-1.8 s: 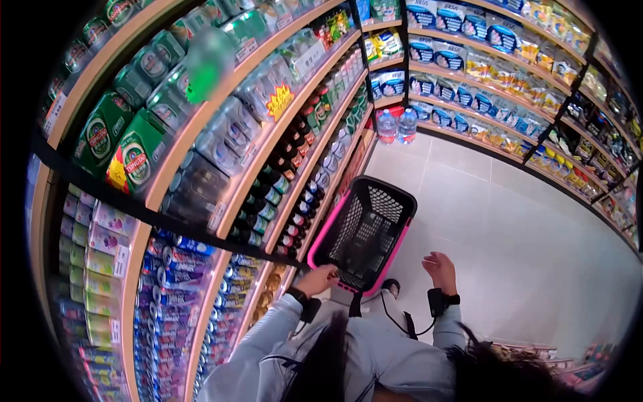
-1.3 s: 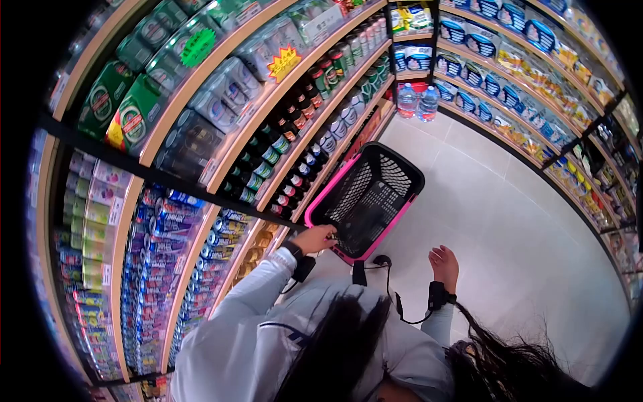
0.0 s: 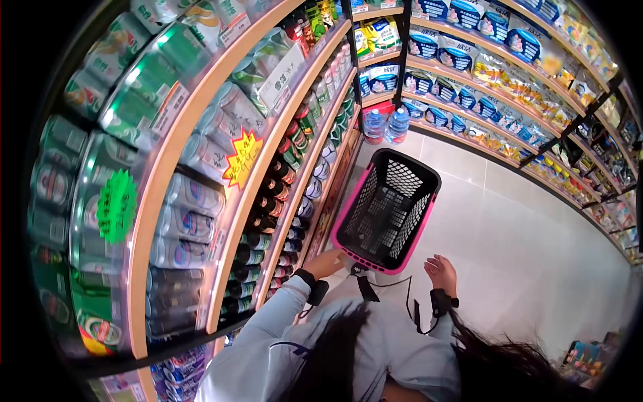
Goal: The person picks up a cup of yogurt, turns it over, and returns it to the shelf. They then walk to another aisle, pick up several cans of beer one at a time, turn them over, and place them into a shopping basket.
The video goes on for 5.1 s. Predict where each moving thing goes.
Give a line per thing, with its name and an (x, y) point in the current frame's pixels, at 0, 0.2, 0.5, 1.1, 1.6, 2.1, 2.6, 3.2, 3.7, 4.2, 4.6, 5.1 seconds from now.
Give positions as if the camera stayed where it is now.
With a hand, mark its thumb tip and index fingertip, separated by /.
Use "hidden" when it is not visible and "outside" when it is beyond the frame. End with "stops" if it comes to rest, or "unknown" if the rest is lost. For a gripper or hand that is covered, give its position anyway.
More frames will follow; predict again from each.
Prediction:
black shopping basket with pink rim: (388, 211) (388, 210) (391, 199) (403, 170) (406, 146) stops
pink and white Six Swan beer can: (329, 80) (329, 80) (329, 80) (329, 80) (329, 80) (329, 80) (327, 81) (370, 61) (419, 46) (453, 66) (468, 94) (441, 61)
left hand: (346, 264)/(345, 252) (344, 252)/(343, 243) (364, 231)/(361, 222) (424, 195)/(416, 188) (405, 171)/(396, 167) (344, 70)/(329, 58) (333, 73)/(325, 68) (386, 51)/(366, 44) (425, 10)/(399, 15) (465, 40)/(442, 44) (503, 67)/(471, 64) (478, 40)/(451, 21)
right hand: (443, 258)/(436, 256) (440, 239)/(432, 238) (452, 210)/(444, 211) (496, 173)/(489, 175) (476, 147)/(470, 151) (452, 120)/(446, 126) (435, 108)/(432, 113) (434, 79)/(431, 84) (452, 28)/(431, 38) (483, 46)/(477, 76) (503, 73)/(489, 100) (450, 38)/(435, 53)

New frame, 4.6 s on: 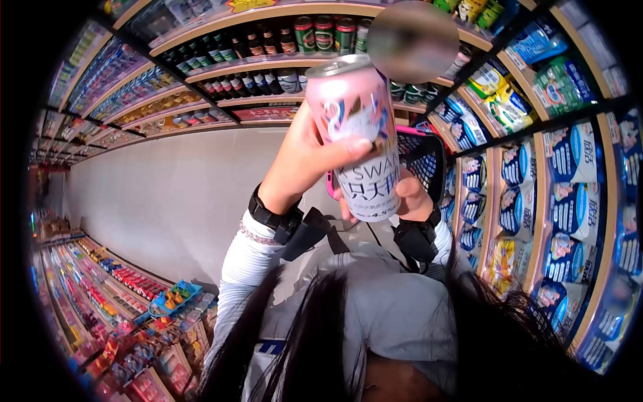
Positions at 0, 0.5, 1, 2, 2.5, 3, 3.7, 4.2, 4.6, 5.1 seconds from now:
pink and white Six Swan beer can: (356, 139) (448, 118) (452, 147) (379, 169) (352, 158) (349, 165) stops
left hand: (365, 145)/(358, 92) (492, 156)/(480, 75) (473, 154)/(469, 120) (382, 166)/(380, 154) (358, 171)/(353, 161) (353, 167)/(353, 162) (372, 164)/(371, 153) (400, 158)/(396, 147) (387, 173)/(379, 163) (394, 170)/(385, 159)
right hand: (401, 187)/(340, 168) (481, 121)/(444, 104) (467, 134)/(454, 135) (383, 159)/(378, 158) (354, 161)/(351, 162) (357, 162)/(353, 164) (405, 146)/(400, 148) (432, 52)/(436, 40) (419, 45)/(420, 40) (420, 50)/(418, 40)

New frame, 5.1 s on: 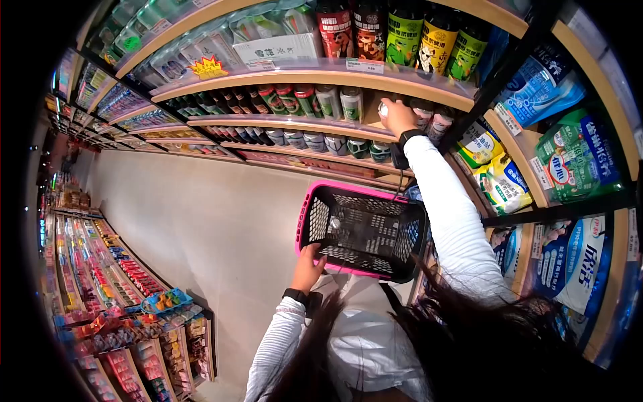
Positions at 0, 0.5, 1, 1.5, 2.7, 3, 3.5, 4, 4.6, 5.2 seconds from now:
pink and white Six Swan beer can: (387, 112) (365, 145) (235, 245) (174, 274) (157, 318) (174, 306) (203, 305) (236, 295) (324, 258) (353, 237)
left hand: (325, 258)/(318, 245) (293, 234)/(285, 219) (168, 268)/(201, 220) (170, 309)/(140, 266) (164, 341)/(147, 305) (179, 333)/(145, 314) (178, 319)/(193, 293) (228, 316)/(203, 282) (303, 274)/(307, 247) (338, 238)/(344, 227)
right hand: (383, 116)/(383, 102) (380, 161)/(392, 127) (260, 293)/(267, 216) (169, 299)/(181, 234) (139, 351)/(134, 292) (172, 318)/(171, 275) (198, 327)/(196, 284) (256, 309)/(250, 276) (336, 251)/(340, 243) (352, 231)/(361, 232)

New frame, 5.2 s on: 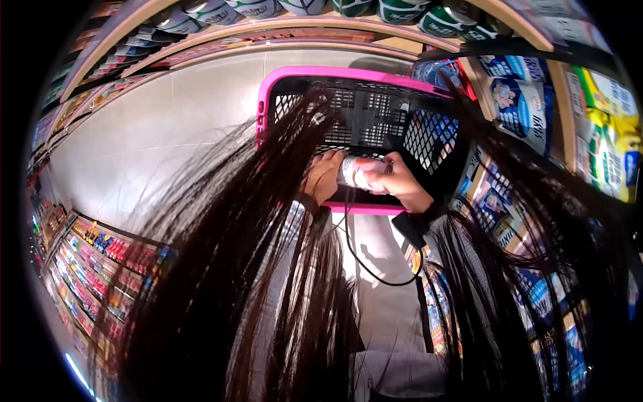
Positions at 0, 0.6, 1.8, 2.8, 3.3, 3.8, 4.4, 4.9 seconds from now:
pink and white Six Swan beer can: (364, 174) (339, 122) stops
pink and white Six Swan beer can: hidden hidden hidden hidden (622, 181) outside outside outside
left hand: (336, 175)/(343, 152) (348, 134)/(340, 122) (326, 138)/(326, 131) (339, 181)/(338, 169) (263, 265)/(258, 250) (229, 330)/(227, 321) (225, 326)/(225, 319) (230, 319)/(229, 313)
right hand: (366, 174)/(379, 164) (337, 122)/(336, 119) (390, 122)/(391, 116) unknown

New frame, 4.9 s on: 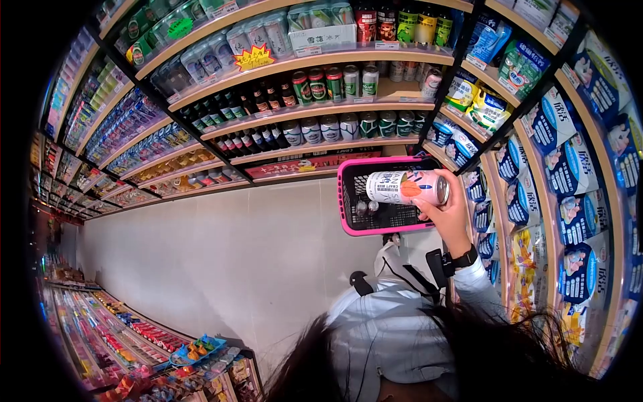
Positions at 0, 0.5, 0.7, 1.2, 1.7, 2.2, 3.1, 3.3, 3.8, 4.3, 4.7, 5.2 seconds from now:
pink and white Six Swan beer can: (407, 188) (410, 197) (409, 197) (405, 197) (403, 200) (406, 202) (406, 184) (403, 188) (410, 184) (421, 172) (437, 149) (449, 139)
left hand: (303, 327)/(302, 327) (302, 327)/(300, 327) (302, 327)/(300, 327) (301, 329)/(299, 329) (301, 331)/(298, 330) (300, 331)/(297, 329) (268, 270)/(261, 265) (306, 196)/(319, 188) (380, 199)/(371, 171) (417, 193)/(400, 153) (437, 159)/(431, 125) (449, 146)/(436, 132)
right hand: (418, 203)/(435, 171) (422, 213)/(438, 183) (421, 213)/(436, 184) (416, 212)/(431, 182) (415, 215)/(431, 183) (417, 216)/(433, 187) (430, 200)/(448, 165) (433, 209)/(449, 166) (458, 201)/(466, 152) (467, 148)/(459, 131) (475, 125)/(467, 115) (473, 116)/(465, 101)

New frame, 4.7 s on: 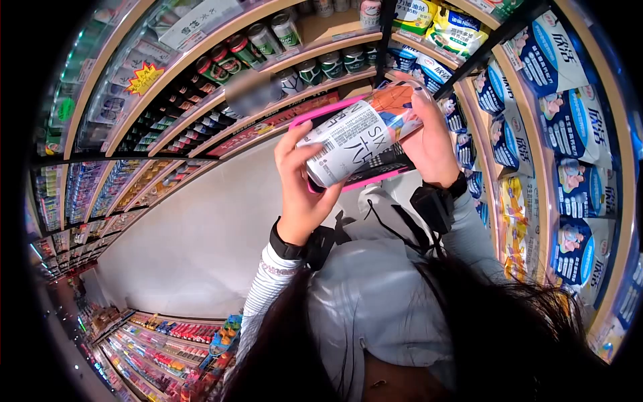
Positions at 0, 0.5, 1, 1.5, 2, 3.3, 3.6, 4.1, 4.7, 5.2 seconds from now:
pink and white Six Swan beer can: (362, 134) (387, 91) (367, 87) (358, 123) (353, 135) (351, 146) stops
left hand: (348, 172)/(314, 141) (378, 128)/(361, 101) (362, 119)/(336, 86) (346, 150)/(339, 118) (355, 147)/(351, 132) (354, 155)/(349, 147) (355, 153)/(351, 146) (348, 145)/(346, 143) (347, 131)/(347, 128) (339, 133)/(338, 130)
right hand: (413, 98)/(401, 76) (415, 71)/(401, 43) (394, 63)/(376, 60) (366, 117)/(365, 110) (353, 140)/(360, 129) (350, 152)/(354, 144) (351, 153)/(356, 142) (362, 137)/(365, 134) (360, 56)/(367, 43) (358, 7)/(365, 3)

